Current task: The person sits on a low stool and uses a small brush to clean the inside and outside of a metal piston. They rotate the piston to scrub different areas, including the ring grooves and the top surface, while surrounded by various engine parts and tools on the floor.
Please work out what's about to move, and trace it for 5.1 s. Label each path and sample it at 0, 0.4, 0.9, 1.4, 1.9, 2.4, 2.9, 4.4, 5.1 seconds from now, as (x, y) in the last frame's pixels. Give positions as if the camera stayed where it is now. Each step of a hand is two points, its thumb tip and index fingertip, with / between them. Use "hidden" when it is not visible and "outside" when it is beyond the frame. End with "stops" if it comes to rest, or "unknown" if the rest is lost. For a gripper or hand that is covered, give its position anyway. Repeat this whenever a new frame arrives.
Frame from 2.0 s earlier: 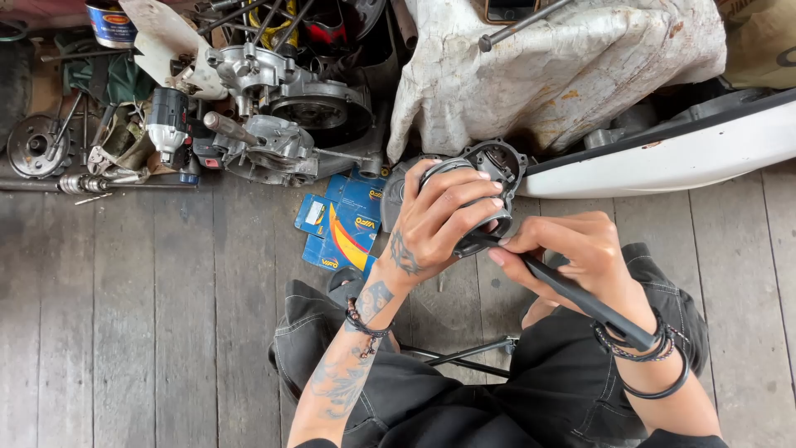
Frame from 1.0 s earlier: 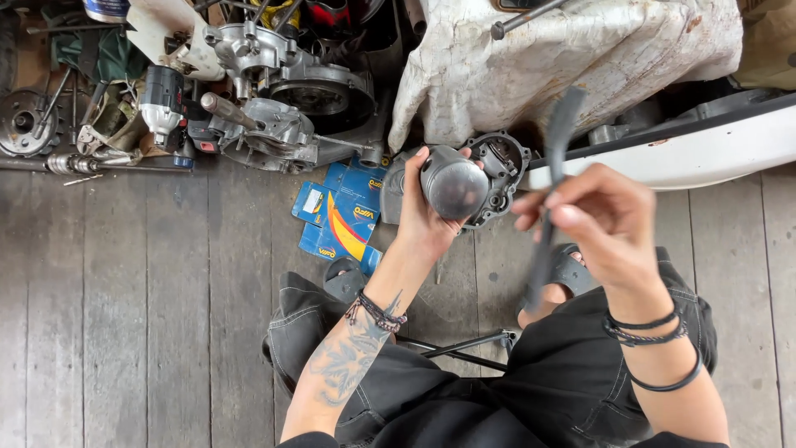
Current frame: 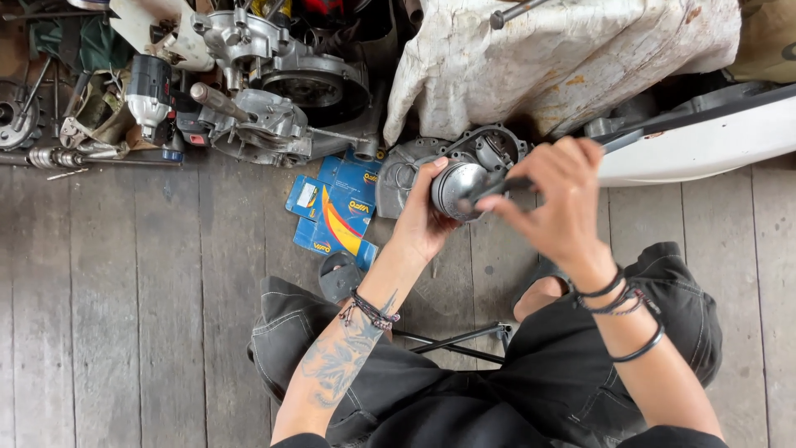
small black-handled brush: (547, 172) (556, 179) (562, 174) (545, 194) (567, 179) (563, 183) (552, 209) (544, 222) (564, 206)
left hand: (444, 160)/(456, 165) (446, 158)/(465, 161) stops
right hand: (476, 203)/(511, 183) (474, 229)/(510, 200) (482, 215)/(527, 190) (457, 248)/(498, 218) (477, 235)/(518, 203) (473, 227)/(515, 196) (495, 207)/(512, 197) (490, 224)/(506, 217) (517, 195)/(536, 198)

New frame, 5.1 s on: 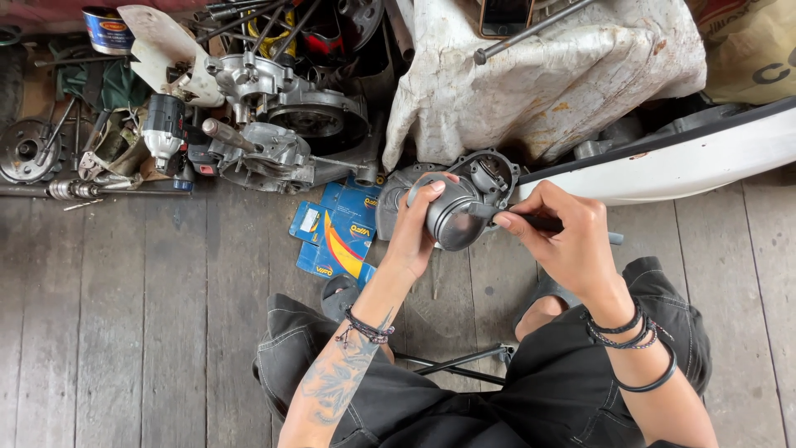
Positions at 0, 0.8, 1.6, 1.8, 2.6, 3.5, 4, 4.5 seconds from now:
silver metal piston: (453, 214) (468, 198) (462, 202) (469, 208) (470, 212) (461, 205) (467, 212) (470, 214)
small black-handled brush: (545, 223) (532, 211) (552, 212) (547, 217) (553, 226) (548, 219) (550, 221) (543, 224)
left hand: (443, 185)/(455, 182) (441, 170)/(458, 163) (482, 229)/(470, 177) (477, 232)/(477, 181) (468, 234)/(477, 189) (464, 229)/(467, 179) (467, 232)/(478, 188) (465, 239)/(478, 192)
right hand: (501, 214)/(519, 216) (465, 234)/(495, 182) (523, 196)/(524, 179) (515, 204)/(511, 196) (513, 222)/(507, 213) (513, 208)/(508, 201) (516, 211)/(510, 203) (506, 218)/(503, 210)

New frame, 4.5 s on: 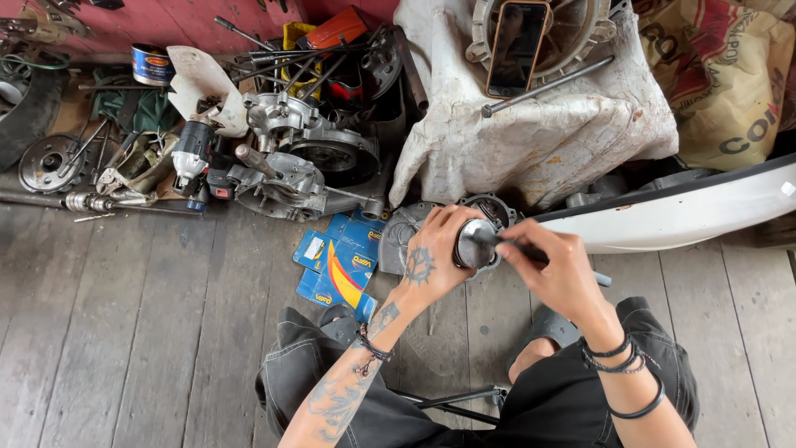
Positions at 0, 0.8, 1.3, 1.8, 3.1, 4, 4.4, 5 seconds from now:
small black-handled brush: (540, 255) (539, 255) (531, 263) (528, 270) (541, 257) (552, 257) (551, 265) (550, 255)
left hand: (468, 267)/(482, 224) (469, 263)/(480, 218) (465, 262)/(476, 215) (462, 253)/(471, 212) (469, 268)/(479, 223) (473, 258)/(478, 213) (473, 258)/(476, 213) (474, 263)/(484, 221)
right hand: (506, 249)/(504, 241) (507, 246)/(506, 239) (500, 256)/(498, 251) (495, 264)/(495, 259) (509, 246)/(510, 243) (523, 247)/(523, 242) (511, 257)/(515, 251) (521, 246)/(522, 241)

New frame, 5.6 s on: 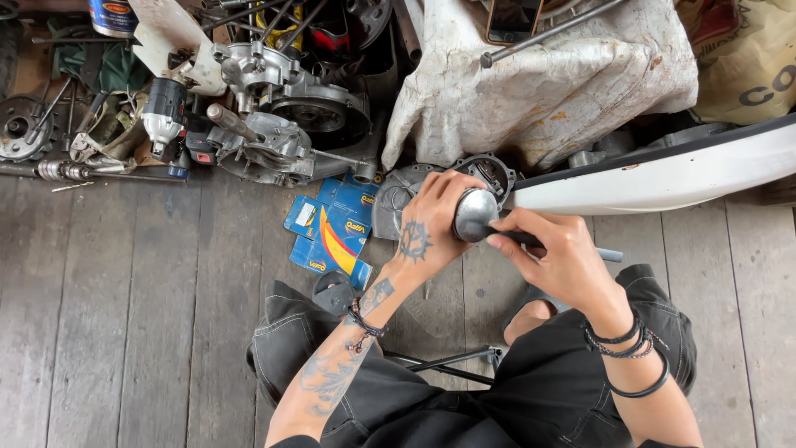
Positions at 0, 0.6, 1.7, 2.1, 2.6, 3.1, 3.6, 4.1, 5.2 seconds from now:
silver metal piston: (473, 214) (469, 210) (468, 207) (466, 205) (462, 203) (462, 195) (460, 197) (461, 199) (465, 203)
small black-handled brush: (537, 240) (541, 237) (545, 227) (546, 222) (530, 235) (538, 222) (541, 219) (530, 235) (533, 235)
left hand: (469, 232)/(483, 190) (465, 232)/(476, 185) (469, 232)/(478, 186) (467, 229)/(476, 182) (464, 228)/(469, 179) (467, 216)/(472, 169) (464, 220)/(470, 174) (464, 222)/(471, 174) (465, 230)/(475, 181)
right hand: (500, 233)/(502, 227) (502, 234)/(503, 227) (508, 218)/(512, 212) (515, 211)/(514, 207) (494, 228)/(495, 225) (505, 211)/(506, 208) (507, 208)/(509, 204) (491, 227)/(494, 224) (494, 230)/(496, 226)

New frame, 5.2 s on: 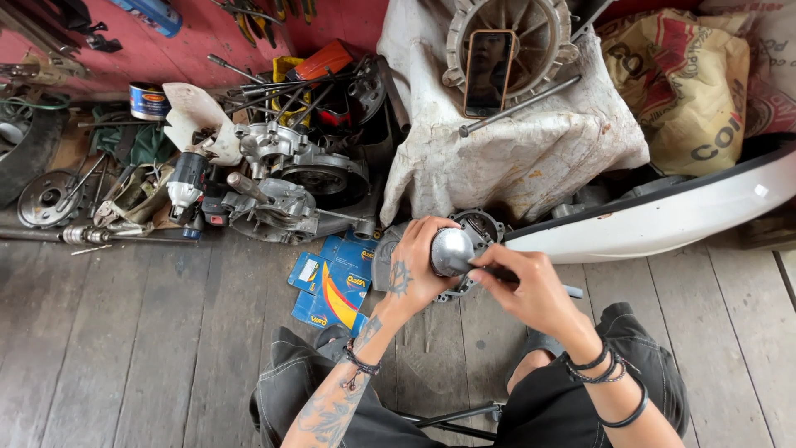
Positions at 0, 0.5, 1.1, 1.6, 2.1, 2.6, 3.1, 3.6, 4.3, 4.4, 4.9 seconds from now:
small black-handled brush: (512, 276) (524, 261) (511, 278) (518, 267) (527, 260) (525, 261) (523, 260) (520, 271) (526, 267) (511, 277) (510, 274)
right hand: (478, 273)/(479, 270) (494, 252)/(494, 249) (481, 276)/(481, 271) (487, 262)/(487, 260) (494, 253)/(494, 250) (495, 252)/(495, 248) (491, 257)/(493, 254) (485, 272)/(482, 267) (488, 263)/(488, 259) (478, 276)/(479, 272) (475, 270)/(476, 266)

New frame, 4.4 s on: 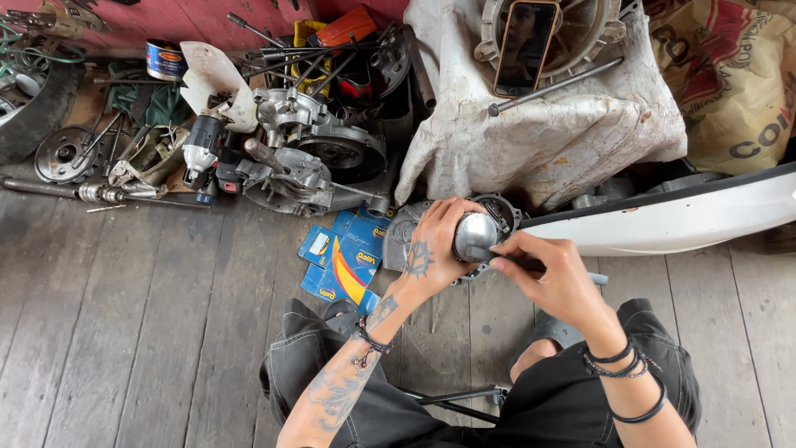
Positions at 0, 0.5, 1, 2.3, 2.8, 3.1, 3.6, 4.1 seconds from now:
small black-handled brush: (534, 265) (533, 262) (533, 262) (546, 248) (540, 251) (548, 247) (535, 262) (532, 259)
left hand: (474, 261)/(483, 215) (471, 252)/(478, 209) (469, 251)/(475, 209) (471, 244)/(476, 205) (478, 242)/(484, 213) (480, 243)/(486, 214) (475, 247)/(485, 216) (469, 244)/(483, 210)
right hand: (499, 262)/(500, 257) (496, 256)/(498, 251) (499, 253)/(500, 250) (516, 236)/(519, 233) (507, 242)/(508, 241) (517, 233)/(519, 232) (499, 256)/(502, 252) (498, 253)/(500, 249)

